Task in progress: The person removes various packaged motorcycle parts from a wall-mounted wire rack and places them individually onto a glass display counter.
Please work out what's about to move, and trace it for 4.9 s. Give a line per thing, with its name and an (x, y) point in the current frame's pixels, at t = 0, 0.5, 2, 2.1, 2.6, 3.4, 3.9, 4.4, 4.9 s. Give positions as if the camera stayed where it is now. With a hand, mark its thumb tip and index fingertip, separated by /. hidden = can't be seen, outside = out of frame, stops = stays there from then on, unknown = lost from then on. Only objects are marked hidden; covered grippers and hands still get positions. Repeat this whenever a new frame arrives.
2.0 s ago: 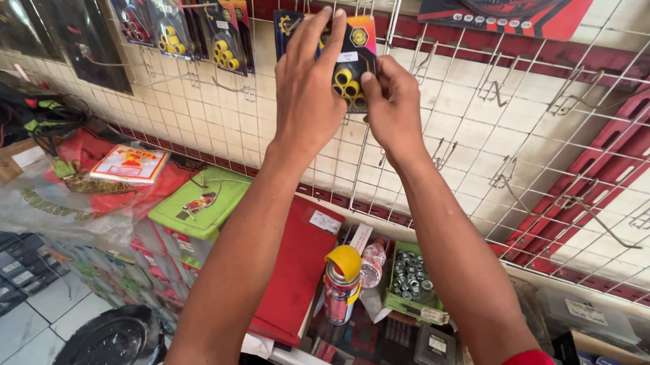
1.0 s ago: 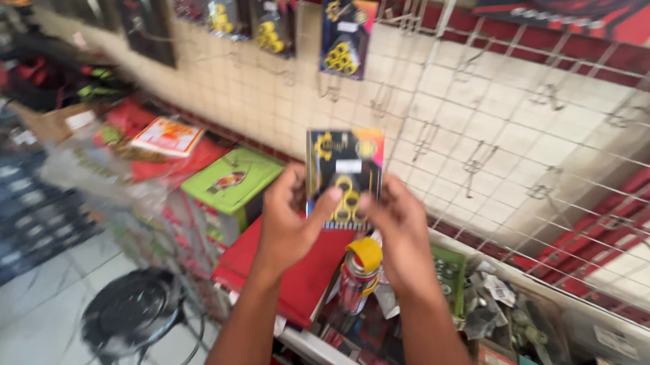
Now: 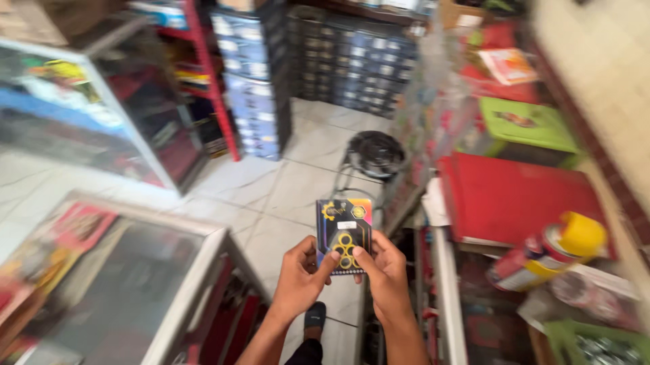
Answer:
blister pack of yellow rollers: (343, 237) outside hidden hidden hidden hidden hidden hidden hidden
left hand: (336, 253)/(333, 257) outside unknown
right hand: (355, 248)/(352, 231) (207, 355)/(204, 335) unknown

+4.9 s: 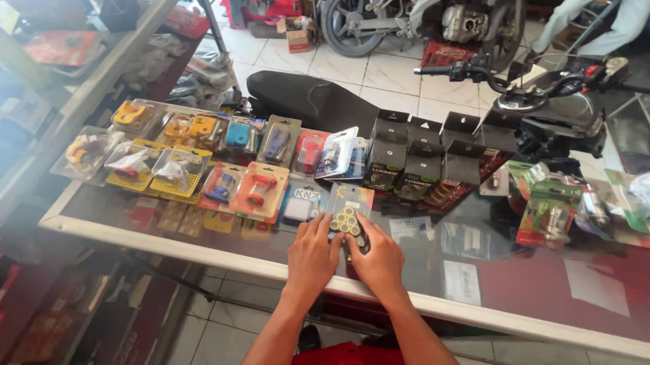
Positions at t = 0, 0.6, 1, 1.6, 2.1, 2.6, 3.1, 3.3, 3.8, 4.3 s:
blister pack of yellow rollers: (347, 213) (344, 210) (346, 206) (337, 243) (337, 243) hidden hidden hidden hidden hidden
left hand: (341, 235)/(330, 215) (339, 239)/(329, 216) (341, 239)/(331, 217) (337, 250)/(332, 233) outside outside outside unknown
right hand: (346, 237)/(357, 212) (351, 232)/(360, 214) (354, 233)/(363, 214) (377, 292)/(391, 266) outside outside outside unknown

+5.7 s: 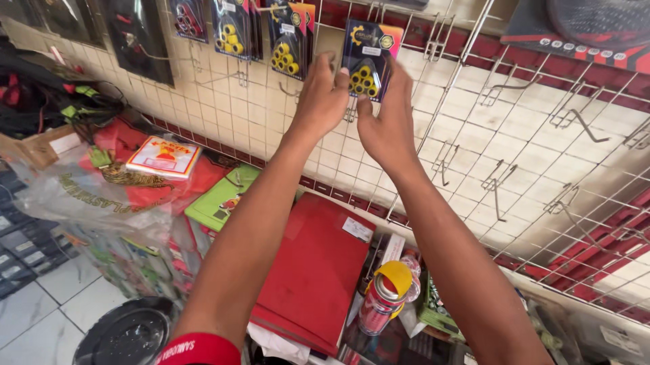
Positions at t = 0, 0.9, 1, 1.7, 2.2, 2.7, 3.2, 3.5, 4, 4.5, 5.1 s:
blister pack of yellow rollers: (370, 61) (370, 69) (369, 70) (366, 75) (365, 85) (351, 130) (297, 250) (273, 289) outside outside hidden
left hand: (345, 70)/(332, 55) (352, 84)/(349, 60) (351, 78)/(348, 61) (347, 59)/(344, 56) (367, 42)/(360, 48) (348, 140)/(348, 118) (298, 261)/(293, 240) (276, 300)/(267, 278) outside outside unknown
right hand: (365, 101)/(392, 55) (379, 77)/(395, 59) (379, 77)/(394, 60) (375, 90)/(392, 69) (373, 110)/(396, 82) (364, 155)/(384, 128) (315, 271)/(319, 250) (315, 305)/(308, 283) outside outside unknown

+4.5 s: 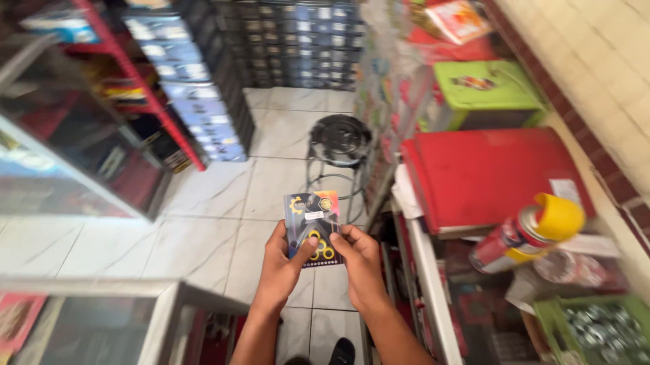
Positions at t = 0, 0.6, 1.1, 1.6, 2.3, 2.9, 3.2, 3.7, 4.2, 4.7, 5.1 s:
blister pack of yellow rollers: (314, 229) outside outside outside hidden hidden hidden hidden hidden hidden hidden
left hand: (316, 239)/(311, 225) outside outside outside unknown
right hand: (333, 236)/(329, 233) outside outside outside unknown

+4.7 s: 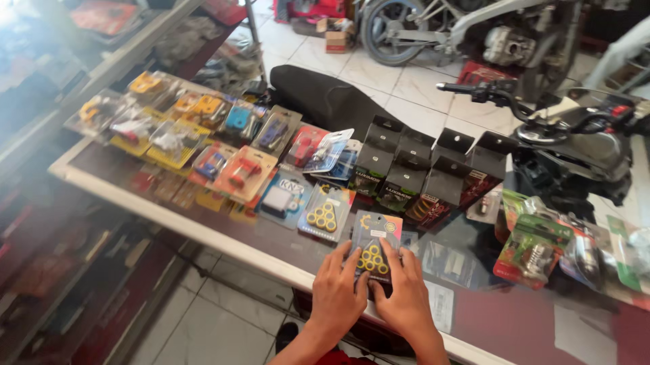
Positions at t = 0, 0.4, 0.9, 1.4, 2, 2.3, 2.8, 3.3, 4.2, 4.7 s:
blister pack of yellow rollers: (375, 247) (365, 244) (369, 242) (370, 242) (367, 237) (361, 229) (357, 222) (357, 222) (359, 213) (326, 236)
left hand: (364, 276)/(357, 249) (356, 273)/(358, 250) (337, 246)/(339, 228) (335, 244)/(340, 229) (332, 240)/(336, 224) (331, 239)/(334, 222) (364, 187)/(369, 165) (364, 174)/(377, 151) (345, 235)/(354, 219) (382, 314)/(395, 299)
right hand: (372, 283)/(382, 237) (364, 275)/(377, 244) (357, 266)/(379, 246) (357, 266)/(380, 245) (358, 260)/(379, 238) (354, 257)/(369, 234) (378, 212)/(388, 196) (392, 190)/(399, 159) (354, 241)/(364, 220) (388, 335)/(412, 314)

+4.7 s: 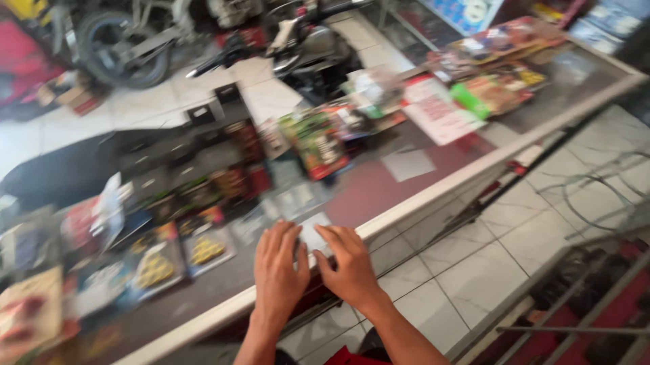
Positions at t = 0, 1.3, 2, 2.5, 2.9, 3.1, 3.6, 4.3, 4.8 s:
left hand: (301, 246)/(298, 228) outside outside outside outside outside outside unknown
right hand: (316, 253)/(316, 225) outside outside outside outside outside outside unknown

